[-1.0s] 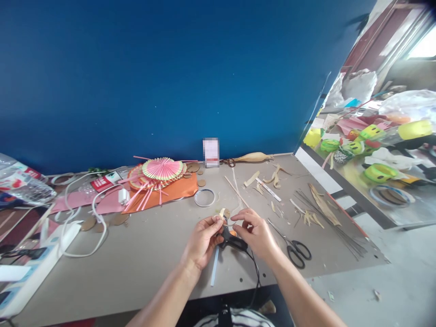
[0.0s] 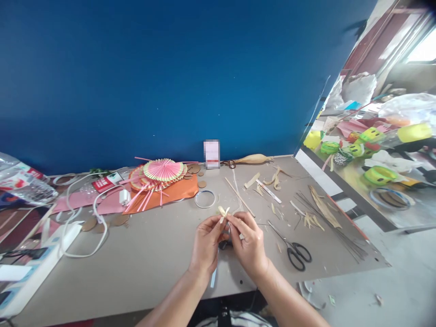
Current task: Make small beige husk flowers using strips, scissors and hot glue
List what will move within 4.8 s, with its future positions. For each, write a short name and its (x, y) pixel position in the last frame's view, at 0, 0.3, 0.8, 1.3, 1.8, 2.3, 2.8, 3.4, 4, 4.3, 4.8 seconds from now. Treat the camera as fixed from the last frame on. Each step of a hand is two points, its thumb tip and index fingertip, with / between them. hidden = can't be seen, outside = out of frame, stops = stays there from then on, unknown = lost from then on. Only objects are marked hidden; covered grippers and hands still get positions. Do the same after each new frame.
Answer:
small beige husk flower: (222, 214) (222, 215) (223, 216) (223, 218) (221, 220) (204, 211) (206, 215) (212, 221) (215, 223) (218, 225) (221, 228)
black hot glue gun: (226, 242) (226, 242) (226, 242) (226, 242) (226, 242) (226, 242) (226, 235) (255, 235) (243, 236) (248, 244) (253, 244)
left hand: (227, 219)/(227, 220) (226, 218)/(226, 219) (227, 220)/(228, 221) (227, 222)/(227, 225) (221, 225)/(221, 226) (204, 218)/(205, 217) (204, 223)/(207, 221) (205, 223)/(210, 222) (207, 225)/(214, 224) (211, 227)/(217, 228) (213, 230)/(219, 230)
right hand: (234, 225)/(225, 216) (233, 231)/(226, 213) (233, 236)/(229, 216) (232, 238)/(228, 221) (226, 247)/(226, 220) (242, 237)/(242, 210) (241, 242)/(234, 225) (272, 252)/(266, 263) (257, 250)/(261, 266) (253, 262)/(249, 248) (252, 257)/(249, 255)

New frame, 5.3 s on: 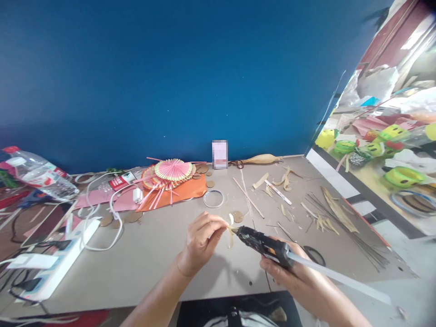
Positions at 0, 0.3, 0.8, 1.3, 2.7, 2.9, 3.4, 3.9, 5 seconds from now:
small beige husk flower: (230, 227) (232, 227) (232, 226) (232, 226) (229, 214) (232, 217) (233, 221) (234, 221) (232, 217)
black hot glue gun: (267, 246) (267, 246) (267, 245) (268, 247) (252, 234) stops
left hand: (222, 229)/(229, 229) (223, 229)/(231, 229) (223, 228)/(229, 228) (224, 228)/(231, 229) (228, 220)/(229, 219) (230, 221)/(232, 220) (233, 226)/(235, 226) (234, 226)/(235, 226) (235, 223)/(237, 227)
right hand: (266, 261)/(263, 254) (266, 261)/(264, 255) (264, 259)/(268, 265) (266, 259)/(270, 264) (260, 233)/(253, 226) (250, 235)/(238, 226) (247, 234)/(235, 229) (246, 235)/(235, 230) (235, 227)/(234, 232)

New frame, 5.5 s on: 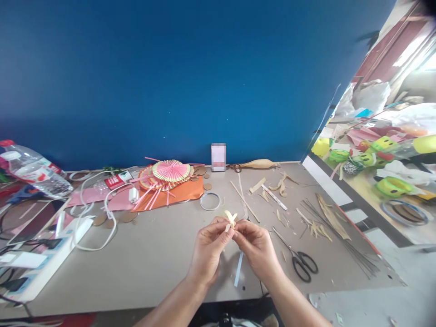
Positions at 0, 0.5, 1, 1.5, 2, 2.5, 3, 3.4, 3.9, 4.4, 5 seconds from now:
small beige husk flower: (231, 221) (232, 218) (229, 220) (231, 225) (231, 230) (229, 227) (225, 224) (222, 229) (212, 222) (214, 223) (224, 223)
beige husk petal: hidden hidden hidden hidden hidden hidden hidden hidden hidden (280, 215) (270, 212)
left hand: (234, 230)/(237, 232) (227, 226)/(232, 228) (231, 226)/(231, 239) (232, 232)/(234, 232) (233, 235)/(233, 237) (231, 232)/(233, 229) (230, 229)/(229, 234) (228, 233)/(226, 239) (212, 227)/(213, 229) (215, 229)/(215, 232) (225, 229)/(224, 232)
right hand: (232, 232)/(229, 236) (234, 232)/(233, 238) (233, 233)/(232, 236) (235, 233)/(235, 236) (234, 239)/(236, 240) (233, 235)/(235, 238) (232, 230)/(233, 236) (232, 236)/(231, 240) (254, 244)/(250, 242) (289, 220)/(281, 218) (274, 215)/(271, 216)

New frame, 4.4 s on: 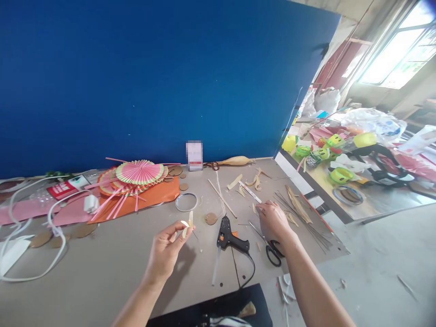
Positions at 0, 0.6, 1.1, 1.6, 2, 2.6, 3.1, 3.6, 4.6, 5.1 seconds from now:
small beige husk flower: (189, 224) (199, 223) (208, 231) (201, 228) (201, 231) (204, 235) (206, 241) (209, 251) (204, 233) (195, 224)
beige husk petal: (255, 208) (246, 207) (216, 224) (212, 226) (215, 230) (213, 235) (213, 240) (216, 251) (210, 232) hidden
left hand: (190, 231)/(189, 234) (199, 229)/(200, 232) (210, 234)/(211, 239) (203, 235)/(203, 238) (204, 236)/(205, 239) (206, 239)/(206, 245) (205, 244)/(205, 251) (206, 254)/(208, 261) (206, 238)/(206, 249) (196, 229)/(196, 234)
right hand: (263, 212)/(256, 211) (249, 209)/(246, 210) (217, 220)/(221, 226) (211, 231)/(209, 226) (213, 230)/(214, 234) (210, 236)/(212, 238) (210, 242)/(213, 243) (211, 253)/(212, 251) (207, 238)/(211, 241) (227, 213)/(228, 218)

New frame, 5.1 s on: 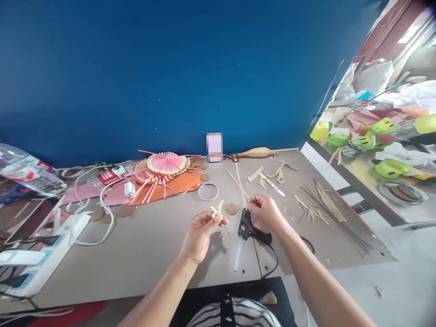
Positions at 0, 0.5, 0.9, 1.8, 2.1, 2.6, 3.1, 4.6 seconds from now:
small beige husk flower: (218, 213) (214, 207) (212, 205) (214, 199) (218, 202) (217, 201) (220, 204) (221, 204)
black hot glue gun: (250, 228) (248, 227) (257, 220) (251, 218) (253, 219) (258, 217) (247, 219) (247, 221)
left hand: (220, 217)/(219, 222) (216, 212)/(216, 217) (213, 211)/(214, 215) (216, 208)/(213, 213) (219, 207)/(218, 213) (218, 207)/(217, 208) (221, 207)/(220, 214) (221, 208)/(220, 215)
right hand: (249, 205)/(249, 210) (254, 236)/(254, 219) (264, 226)/(259, 222) (262, 229)/(256, 241) (263, 227)/(257, 238) (265, 228)/(259, 234) (247, 232)/(250, 234) (249, 234)/(249, 231)

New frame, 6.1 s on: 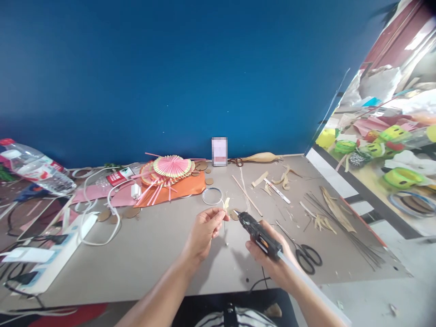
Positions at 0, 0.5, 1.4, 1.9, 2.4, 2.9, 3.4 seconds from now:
black hot glue gun: (260, 236) (254, 234) (253, 234) (253, 235) (253, 234) (253, 231) (249, 231)
right hand: (249, 243)/(256, 244) (243, 238)/(250, 241) (242, 240)/(251, 244) (243, 240)/(252, 245) (243, 239)/(252, 244) (244, 237)/(249, 239) (241, 239)/(246, 242)

